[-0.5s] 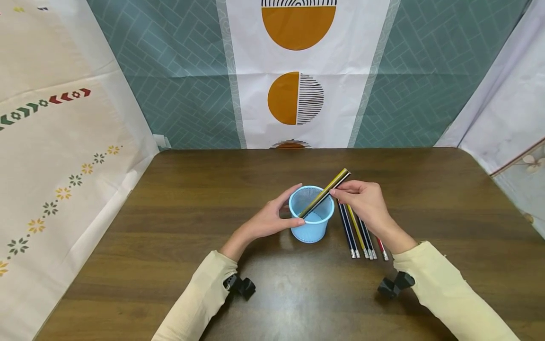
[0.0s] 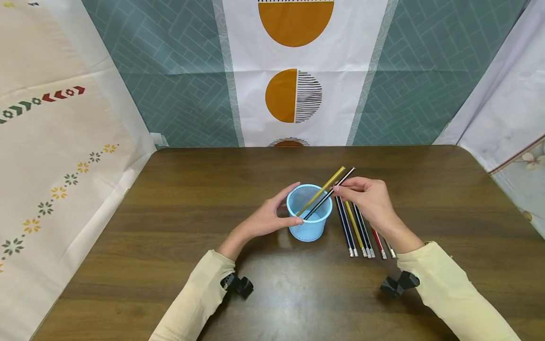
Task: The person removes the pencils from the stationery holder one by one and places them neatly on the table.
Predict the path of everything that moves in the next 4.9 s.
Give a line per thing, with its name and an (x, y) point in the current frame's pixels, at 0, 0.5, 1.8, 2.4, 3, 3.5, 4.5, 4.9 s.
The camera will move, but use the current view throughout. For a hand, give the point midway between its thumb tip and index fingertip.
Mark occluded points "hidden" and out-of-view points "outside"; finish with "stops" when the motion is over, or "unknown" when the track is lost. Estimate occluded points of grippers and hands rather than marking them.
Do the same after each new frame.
black pencil with white stripes: (330, 193) (335, 190) (367, 169) (373, 184) (383, 195) (392, 201) (399, 217) (398, 219)
right hand: (334, 188) (341, 183) (368, 153) (369, 161) (374, 170) (381, 176) (387, 193) (386, 198)

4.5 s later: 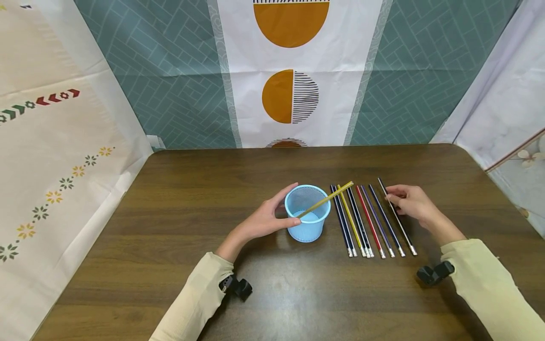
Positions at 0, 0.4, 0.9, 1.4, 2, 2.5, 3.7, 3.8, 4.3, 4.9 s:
right hand: (384, 193) (384, 197) (383, 198) (383, 198) (369, 193) (344, 199) (324, 200) (324, 199) (323, 198) (329, 190)

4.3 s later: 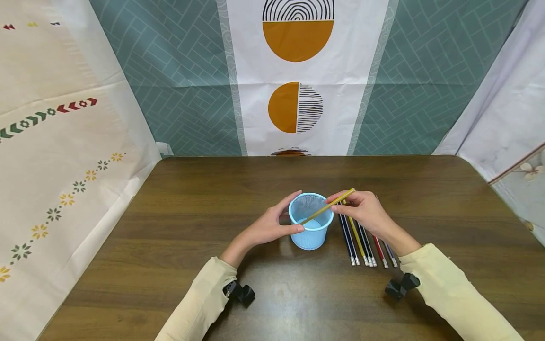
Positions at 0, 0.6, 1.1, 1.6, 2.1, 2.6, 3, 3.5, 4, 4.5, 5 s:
yellow pencil: (328, 207) (333, 201) (340, 195) (354, 187) (361, 186) (362, 190) (364, 194) (366, 200) (372, 209) (377, 213) (386, 214)
right hand: (327, 205) (333, 197) (342, 187) (355, 177) (363, 174) (360, 176) (361, 174) (361, 180) (363, 185) (366, 190) (373, 192)

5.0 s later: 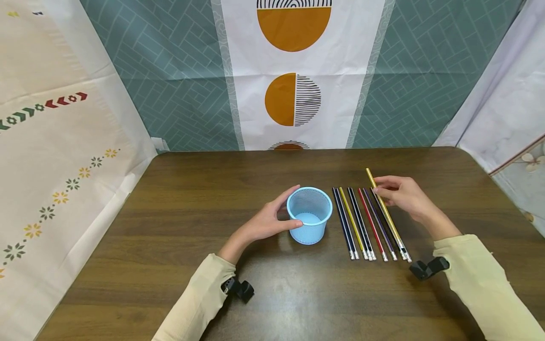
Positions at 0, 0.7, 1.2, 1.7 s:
yellow pencil: (385, 208) (395, 213) (402, 218) (402, 221)
right hand: (372, 186) (381, 191) (386, 196) (386, 200)

